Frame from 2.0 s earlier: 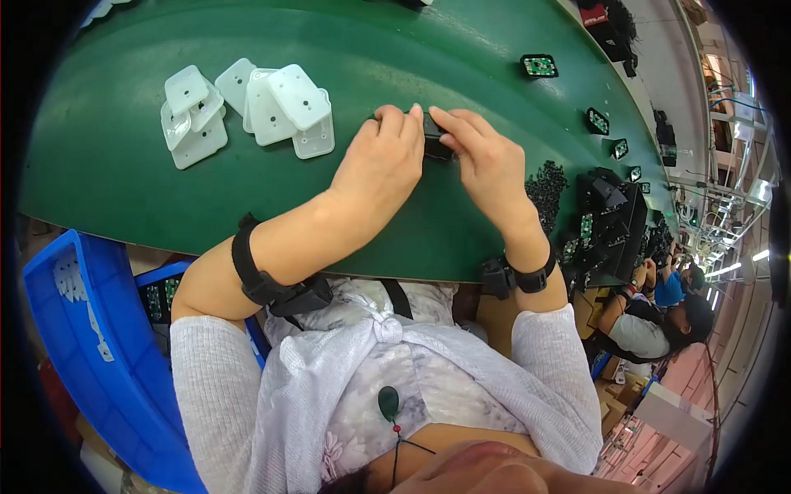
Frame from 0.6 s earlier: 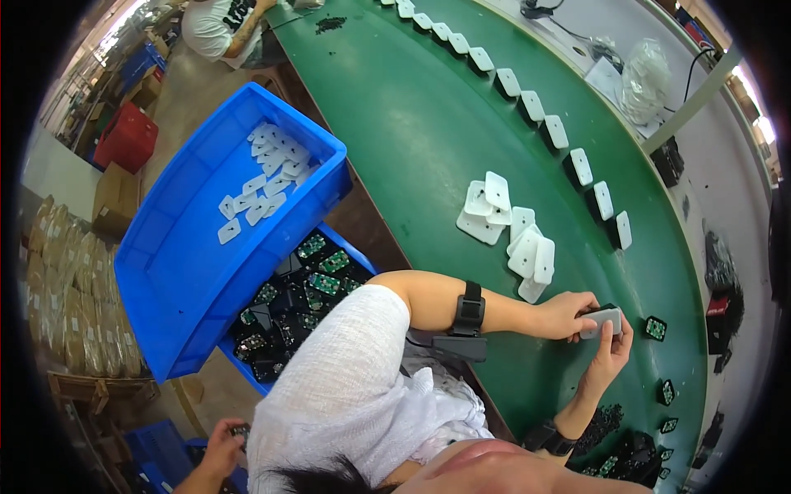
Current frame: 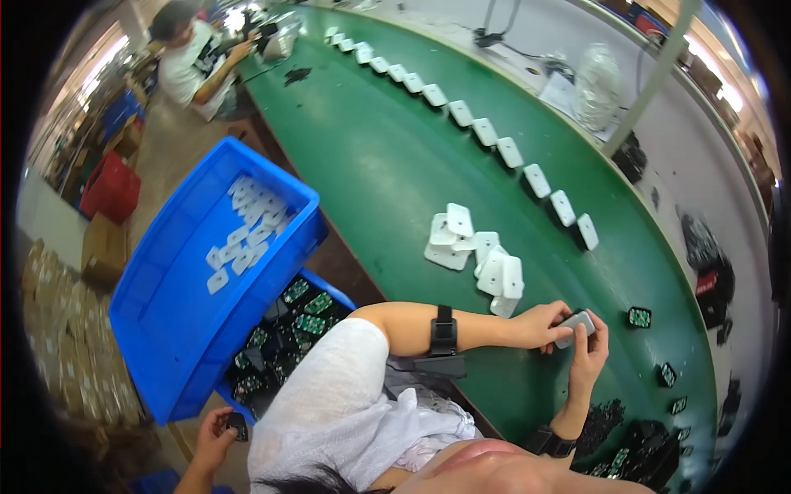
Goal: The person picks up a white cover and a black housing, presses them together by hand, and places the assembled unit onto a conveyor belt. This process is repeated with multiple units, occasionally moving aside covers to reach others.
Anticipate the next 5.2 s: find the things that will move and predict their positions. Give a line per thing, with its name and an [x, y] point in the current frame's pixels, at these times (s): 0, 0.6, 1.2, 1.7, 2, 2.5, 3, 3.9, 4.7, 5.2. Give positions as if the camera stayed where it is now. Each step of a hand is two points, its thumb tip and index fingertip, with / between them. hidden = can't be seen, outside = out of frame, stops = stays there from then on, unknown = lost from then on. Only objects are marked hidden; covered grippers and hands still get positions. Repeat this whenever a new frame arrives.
white plastic cover: [573, 329] [598, 322] [620, 261] [613, 256] stops
black housing: [572, 315] [598, 308] [613, 274] [607, 262] stops
white plastic cover: [497, 274] [497, 274] [497, 274] [497, 274] [497, 274] [517, 302] [570, 346] [564, 357] [558, 361] [544, 370]
black housing: [639, 317] [639, 317] [639, 317] [639, 317] [639, 317] [639, 317] [639, 317] [626, 305] [621, 325] [624, 324]
white plastic cover: [512, 277] [512, 277] [512, 277] [512, 277] [512, 277] [524, 288] [599, 330] [593, 357] stops
white plastic cover: [487, 272] [487, 272] [487, 272] [487, 272] [487, 272] [509, 292] [533, 319] [534, 317] [524, 320] [525, 324]
white plastic cover: [504, 304] [504, 304] [504, 304] [504, 304] [504, 304] [506, 280] [515, 283] stops
left hand: [568, 330]/[567, 317] [562, 329]/[558, 312] [555, 346]/[559, 331] [552, 349]/[558, 334] [533, 382]/[554, 368] [532, 382]/[552, 369] [541, 374]/[554, 369] [546, 362]/[583, 339] [539, 363]/[568, 343] [537, 364]/[556, 368]
right hand: [585, 325]/[590, 311] [573, 323]/[579, 310] [601, 249]/[601, 249] [627, 263]/[627, 258] [536, 303]/[541, 267] [509, 319]/[505, 286] [594, 337]/[601, 313] [629, 316]/[638, 296] [626, 327]/[636, 323] [626, 334]/[632, 318]

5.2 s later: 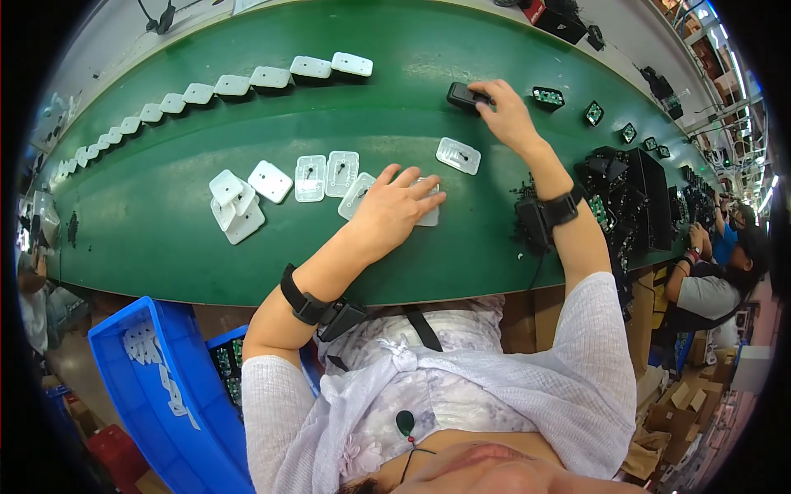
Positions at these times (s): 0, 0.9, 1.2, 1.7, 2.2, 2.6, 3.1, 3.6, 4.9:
white plastic cover: [428, 206] [451, 200] [449, 198] [436, 192] [417, 204] [418, 186] [420, 163] [421, 139] [334, 59]
black housing: [467, 96] [429, 107] [430, 109] [433, 112] [433, 189] [432, 193] [433, 186] [408, 125] [356, 73]
left hand: [416, 208]/[439, 193] [435, 213]/[440, 180] [434, 214]/[435, 185] [424, 201]/[423, 168] [390, 189]/[415, 170] [396, 205]/[418, 185] [412, 215]/[414, 176] [405, 150]/[402, 153] [366, 237]/[355, 193]
right hand: [480, 102]/[472, 84] [436, 116]/[423, 87] [398, 135]/[391, 105] [435, 127]/[433, 98] [447, 202]/[435, 173] [443, 207]/[430, 180] [435, 193]/[425, 168] [421, 136]/[416, 111] [493, 80]/[487, 58]

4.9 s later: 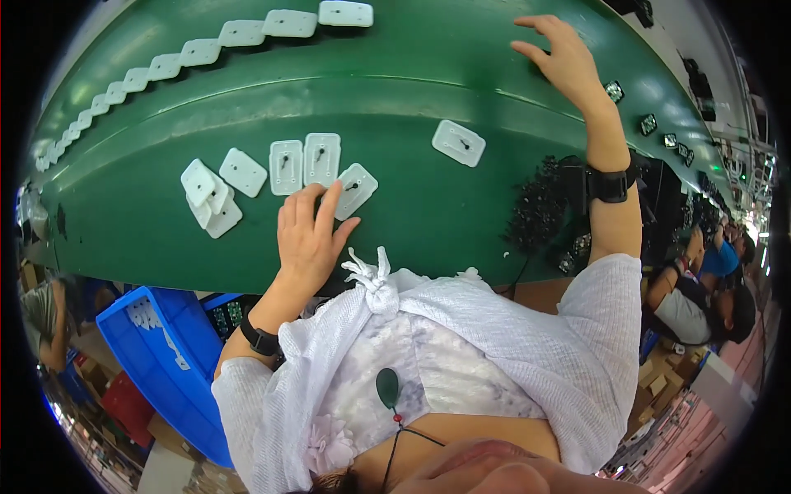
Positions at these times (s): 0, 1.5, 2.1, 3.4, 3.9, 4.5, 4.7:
white plastic cover: [459, 142] [459, 142] hidden [372, 19] [340, 15] stops
black housing: hidden [462, 144] [448, 145] [373, 33] [368, 28] hidden hidden
white plastic cover: [353, 190] [338, 192] [338, 192] [364, 193] [413, 162] [425, 150] [403, 155]
black housing: [613, 91] [613, 91] [613, 91] [613, 91] [588, 87] [482, 124] [439, 144]
left hand: [350, 220]/[338, 180] [401, 158]/[427, 121] [414, 171]/[433, 133] [354, 220]/[350, 190] [391, 183]/[402, 155] [403, 164]/[412, 132] [384, 162]/[400, 126]
right hand: [520, 49]/[518, 20] [480, 157]/[472, 125] [465, 156]/[450, 125] [371, 12]/outside [585, 61]/[596, 60] [491, 138]/[493, 107] [460, 156]/[449, 123]

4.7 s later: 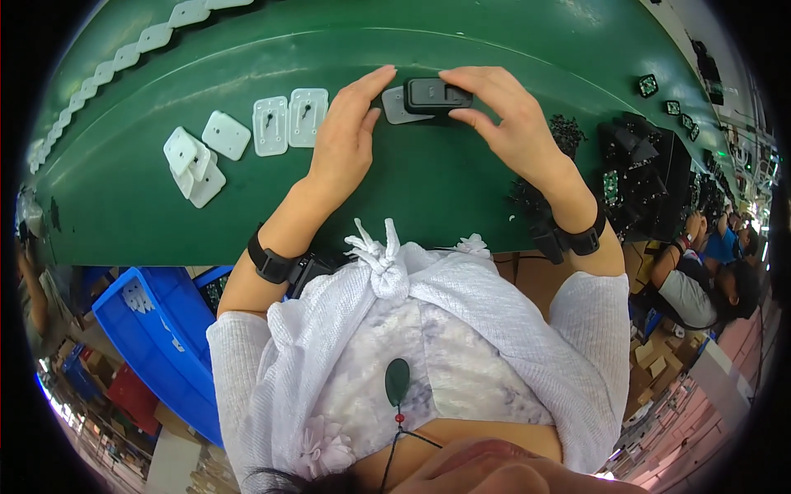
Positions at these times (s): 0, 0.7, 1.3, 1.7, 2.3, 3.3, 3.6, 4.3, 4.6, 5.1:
white plastic cover: [397, 105] [398, 84] [399, 61] outside outside stops
black housing: [436, 95] [414, 101] [388, 43] [387, 9] outside outside hidden hidden hidden hidden
white plastic cover: [308, 117] [308, 117] [308, 117] [309, 115] [324, 123] [389, 115] [426, 108] hidden hidden hidden
black housing: hidden hidden hidden hidden hidden [661, 136] [504, 84] [411, 108] [401, 109] [419, 102]
left hand: [377, 117]/[393, 76] [381, 141]/[405, 99] [402, 92]/[399, 84] [332, 141]/[308, 110] [324, 146]/[315, 106] [376, 137]/[385, 100] [394, 128]/[412, 89] [357, 129]/[395, 93] [362, 135]/[396, 102] [389, 137]/[407, 94]
right hand: [460, 110]/[448, 73] [442, 116]/[420, 85] [418, 56]/[413, 25] outside [589, 27]/[598, 17] [642, 129]/[663, 114] [495, 97]/[515, 71] [435, 125]/[417, 94] [430, 128]/[410, 97] [435, 116]/[417, 86]

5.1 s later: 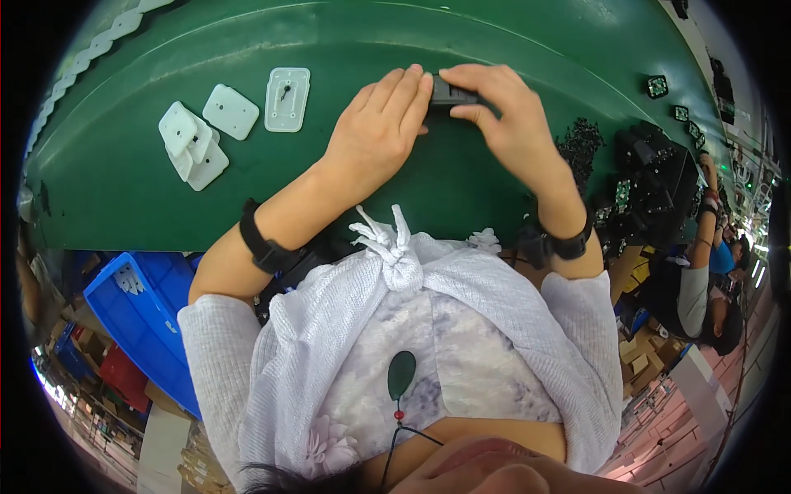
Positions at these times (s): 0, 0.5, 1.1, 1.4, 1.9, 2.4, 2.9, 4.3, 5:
white plastic cover: hidden [467, 43] outside outside stops
black housing: [452, 93] [460, 11] outside outside outside hidden hidden hidden hidden
white plastic cover: [287, 99] [287, 99] [303, 92] [318, 91] [385, 83] [419, 84] [385, 110] outside outside
black housing: hidden hidden hidden hidden [638, 153] [525, 106] [413, 98] outside outside
white plastic cover: [230, 111] [230, 111] [230, 111] [230, 111] [230, 111] [230, 111] [230, 111] [237, 109] [226, 91]
left hand: [410, 123]/[436, 81] [408, 100]/[390, 65] [310, 121]/[299, 83] [303, 118]/[314, 78] [358, 102]/[377, 60] [382, 105]/[402, 65] [352, 110]/[388, 67] [264, 110]/[219, 88] [218, 107]/[215, 88]
right hand: [462, 107]/[448, 74] [465, 42]/[466, 0] outside outside [624, 156]/[640, 130] [522, 118]/[531, 84] [431, 113]/[424, 79] outside outside

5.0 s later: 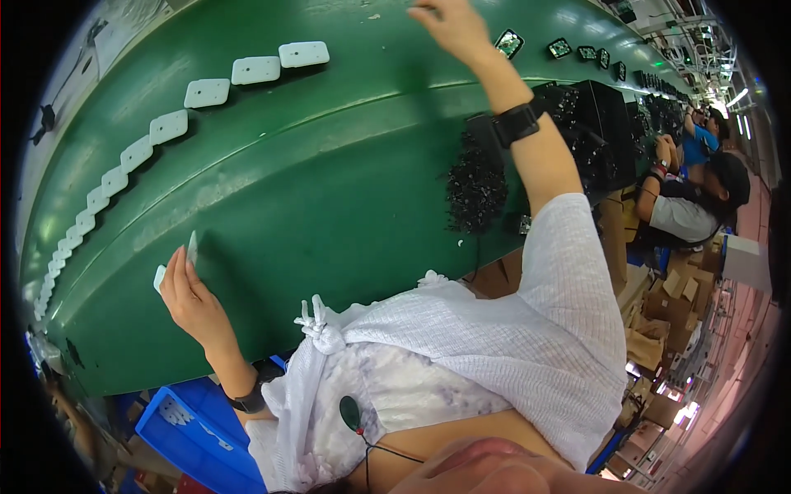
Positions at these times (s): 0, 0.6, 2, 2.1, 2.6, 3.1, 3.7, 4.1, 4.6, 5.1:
white plastic cover: [192, 249] [286, 212] [304, 208] [305, 208] [329, 82] [334, 40] [319, 42] [319, 42] [319, 42] hidden
black housing: [508, 44] [425, 47] [310, 205] [301, 192] [323, 63] [339, 56] [320, 57] [320, 57] hidden hidden
white plastic cover: [161, 278] [161, 278] [161, 278] [161, 278] [168, 281] [174, 284] [208, 231] [278, 199] [306, 199] [296, 221]
black housing: hidden hidden hidden hidden hidden hidden hidden [548, 142] [396, 166] [317, 202]
left hand: [191, 262]/[184, 249] [278, 224]/[265, 197] [295, 228]/[290, 196] [301, 218]/[286, 193] [197, 264]/[169, 252] [175, 307]/[166, 270] [196, 244]/[188, 226] [264, 202]/[258, 177] [302, 228]/[287, 189] [285, 232]/[290, 192]
right hand: [407, 13]/[414, 6] [432, 49]/[430, 30] [325, 205]/[300, 184] [315, 194]/[300, 164] [335, 73]/[331, 46] [327, 40]/[322, 31] [537, 144]/[545, 119] [529, 156]/[536, 129] [412, 177]/[406, 137] [341, 210]/[316, 184]

